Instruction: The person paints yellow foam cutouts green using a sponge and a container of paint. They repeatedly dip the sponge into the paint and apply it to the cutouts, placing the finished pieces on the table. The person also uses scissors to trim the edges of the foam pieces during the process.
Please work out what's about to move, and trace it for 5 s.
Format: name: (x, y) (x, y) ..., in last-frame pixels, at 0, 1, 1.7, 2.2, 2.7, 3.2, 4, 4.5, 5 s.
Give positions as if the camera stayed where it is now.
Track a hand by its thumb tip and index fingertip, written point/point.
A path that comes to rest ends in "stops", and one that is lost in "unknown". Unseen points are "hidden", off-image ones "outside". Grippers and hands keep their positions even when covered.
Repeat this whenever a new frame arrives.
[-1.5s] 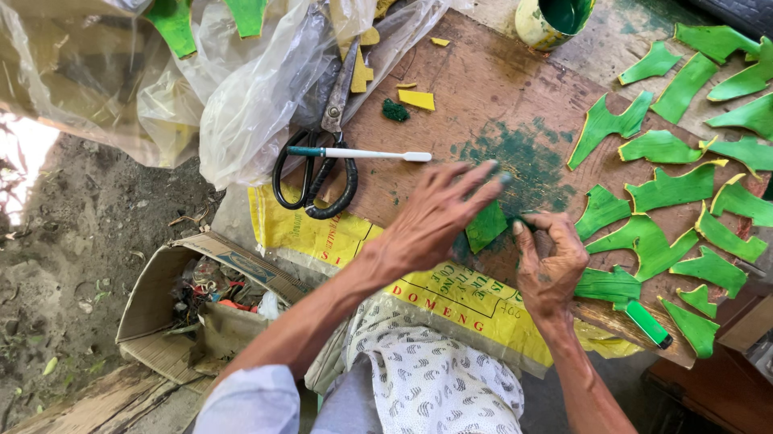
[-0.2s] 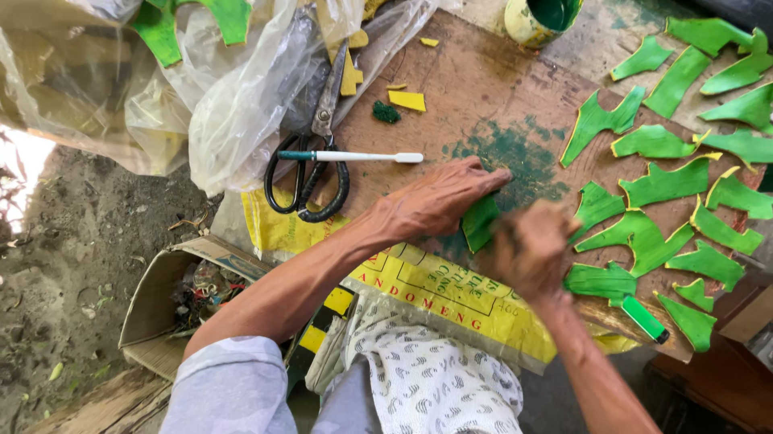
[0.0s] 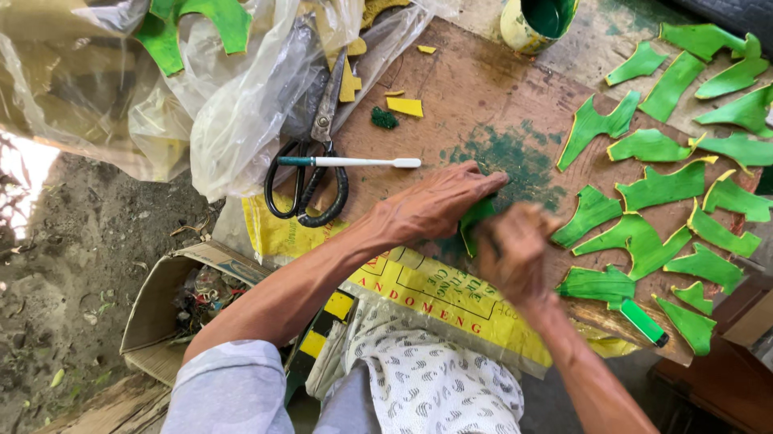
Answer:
small squarish green foam cutout: (476, 221) (474, 214) (462, 220) (465, 217) (480, 201) (475, 204) (483, 208) stops
dark green paint-soaked sponge: (487, 237) (509, 227) (490, 212) (491, 209) (486, 229) (499, 210) (529, 216) (533, 197) (519, 214)
left hand: (458, 215)/(504, 177) (448, 240)/(459, 176) (459, 248)/(443, 219) (460, 245)/(445, 214) (465, 231)/(470, 170) stops
right hand: (478, 228)/(484, 228) (506, 224)/(514, 222) (476, 195)/(481, 199) (480, 195)/(484, 193) (491, 223)/(496, 219) (492, 190)/(499, 187) (521, 210)/(531, 207) (528, 204)/(531, 194) (514, 208)/(524, 204)

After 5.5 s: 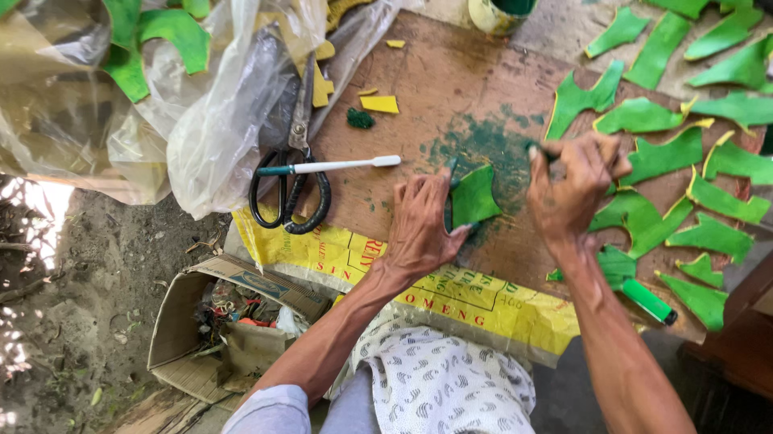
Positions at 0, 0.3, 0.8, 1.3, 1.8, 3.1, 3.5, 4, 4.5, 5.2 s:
small squarish green foam cutout: (473, 197) (474, 194) (510, 173) (643, 14) outside stops
dark green paint-soaked sponge: (537, 149) (565, 130) (684, 229) (648, 239) (632, 219) (567, 203) (567, 207) (565, 207) (560, 211) (560, 212)
large yellow foam cutout: hidden hidden hidden hidden hidden outside outside (423, 86) stops
clear plastic bag: (244, 102) (244, 102) (244, 102) (244, 102) (244, 102) (244, 102) outside (321, 2) (311, 21) (312, 36)
left hand: (465, 228)/(448, 164) (465, 231)/(447, 167) (489, 205)/(482, 146) (628, 41)/outside (661, 59)/(639, 67) outside outside (298, 10)/(299, 2) (325, 71)/(320, 79) (343, 83)/(339, 86)
right hand: (524, 148)/(530, 149) (544, 127)/(553, 133) (697, 228)/(706, 226) (649, 239)/(657, 234) (635, 219)/(645, 211) (570, 207)/(582, 190) (570, 211)/(582, 196) (567, 213)/(582, 197) (562, 214)/(576, 200) (559, 216)/(572, 202)

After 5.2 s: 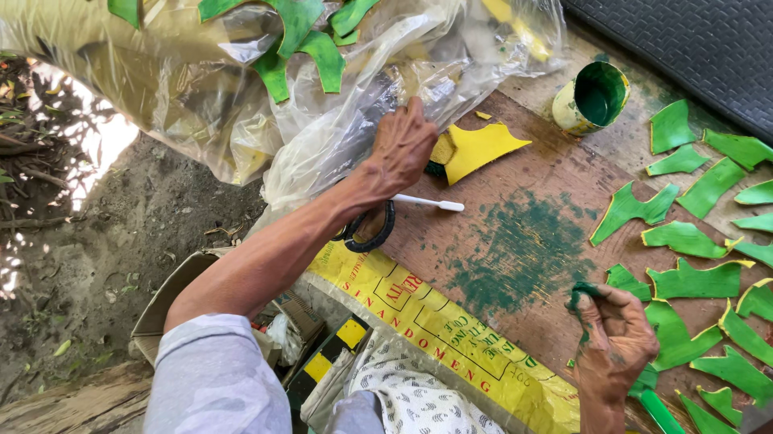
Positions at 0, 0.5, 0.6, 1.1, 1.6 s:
dark green paint-soaked sponge: (583, 294) (550, 239) (527, 181) (488, 3) hidden
clear plastic bag: (405, 82) (411, 55) (412, 47) (401, 23) hidden
left hand: (417, 127)/(411, 128) (372, 95)/(378, 78) (379, 93)/(384, 76) (393, 110)/(400, 86) (455, 102)/(469, 77)
right hand: (583, 297)/(597, 288) (553, 241)/(561, 226) (541, 189)/(542, 174) outside unknown

